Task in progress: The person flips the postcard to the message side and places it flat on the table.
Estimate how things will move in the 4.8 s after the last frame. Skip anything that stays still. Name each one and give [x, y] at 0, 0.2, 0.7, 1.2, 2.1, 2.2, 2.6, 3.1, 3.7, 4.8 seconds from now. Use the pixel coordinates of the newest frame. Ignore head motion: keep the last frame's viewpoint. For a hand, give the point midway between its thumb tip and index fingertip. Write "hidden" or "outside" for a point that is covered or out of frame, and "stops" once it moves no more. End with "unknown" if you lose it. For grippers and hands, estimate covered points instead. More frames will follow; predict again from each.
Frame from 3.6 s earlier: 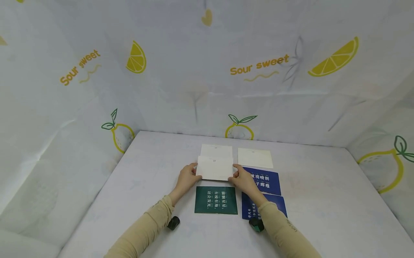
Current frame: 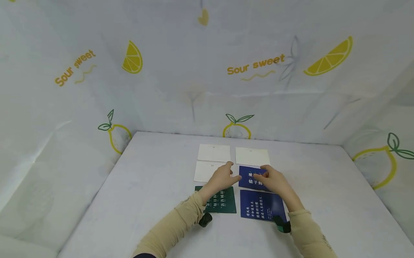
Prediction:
blue postcard with large characters and white back: [255, 178] [257, 179] [258, 179] [257, 178] [257, 178] [257, 177] [255, 174] [255, 171] [256, 169] [256, 166]
left hand: [242, 171] [247, 173] [250, 180] [250, 180] [245, 178] [245, 178] [242, 174] [241, 169] [244, 167] [244, 169]
right hand: [263, 173] [271, 176] [280, 182] [281, 181] [283, 183] [283, 181] [280, 179] [281, 175] [281, 171] [280, 169]

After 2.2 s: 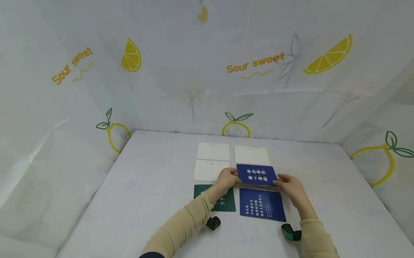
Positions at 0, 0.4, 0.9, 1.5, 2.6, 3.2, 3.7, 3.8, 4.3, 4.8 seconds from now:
blue postcard with large characters and white back: [257, 176] [254, 172] [255, 169] [256, 168] [255, 165] [255, 166] [256, 167] [256, 168] [256, 174] [255, 175]
left hand: [244, 177] [241, 173] [240, 168] [243, 166] [243, 167] [243, 170] [244, 174] [243, 173] [243, 179] [243, 180]
right hand: [282, 180] [280, 178] [281, 173] [280, 169] [279, 168] [278, 172] [280, 176] [279, 176] [279, 182] [277, 182]

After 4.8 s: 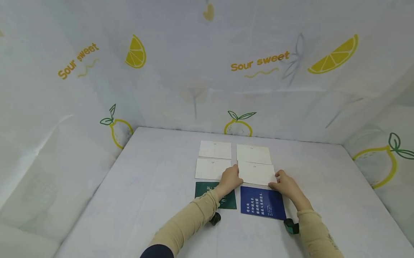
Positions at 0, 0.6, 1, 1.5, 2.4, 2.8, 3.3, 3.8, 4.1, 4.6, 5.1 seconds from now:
green postcard with white back: [224, 200] [224, 200] [224, 200] [224, 200] [224, 200] [224, 200] [224, 200] [217, 194] [216, 192] [216, 189] [216, 184]
left hand: [244, 179] [245, 178] [246, 179] [246, 176] [235, 177] [223, 185] [211, 189] [207, 190] [204, 190] [201, 190] [201, 185]
right hand: [279, 181] [279, 182] [279, 182] [280, 179] [255, 181] [241, 185] [238, 192] [237, 193] [238, 193] [239, 194] [240, 187]

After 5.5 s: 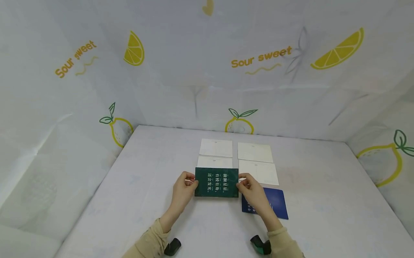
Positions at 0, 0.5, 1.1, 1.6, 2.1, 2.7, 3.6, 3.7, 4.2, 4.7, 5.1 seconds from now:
green postcard with white back: [217, 183] [217, 181] [217, 179] [215, 181] [213, 184] [212, 189] stops
left hand: [201, 180] [199, 177] [201, 180] [203, 183] [202, 186] [202, 190] [202, 193] [202, 193] [205, 189] [226, 185] [245, 188]
right hand: [242, 181] [243, 180] [244, 179] [237, 184] [232, 188] [231, 193] [231, 195] [231, 195] [230, 191] [242, 186] [260, 186]

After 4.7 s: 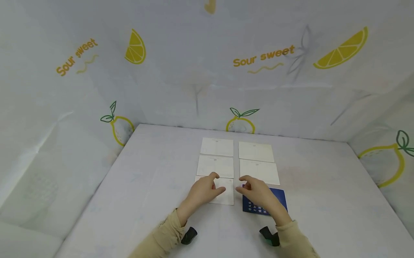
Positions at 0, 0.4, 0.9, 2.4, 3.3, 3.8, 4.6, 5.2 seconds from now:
blue postcard with small text and white back: [261, 206] [261, 206] [267, 202] [263, 196] [262, 194] [263, 192] [265, 185] [264, 180]
left hand: [227, 184] [246, 188] [256, 198] [248, 192] [244, 190] [245, 186] [246, 180] [249, 176]
right hand: [243, 185] [261, 186] [281, 192] [290, 196] [295, 193] [291, 190] [291, 183] [288, 181]

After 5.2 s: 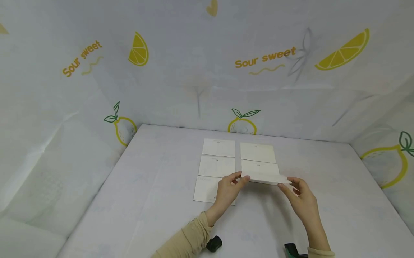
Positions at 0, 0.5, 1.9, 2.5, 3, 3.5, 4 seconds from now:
blue postcard with small text and white back: [265, 178] [265, 174] [263, 182] [263, 190] [261, 194] stops
left hand: [251, 176] [251, 177] [250, 181] [250, 190] [250, 201] stops
right hand: [290, 182] [290, 180] [288, 189] [288, 196] [287, 200] [287, 202] [286, 203]

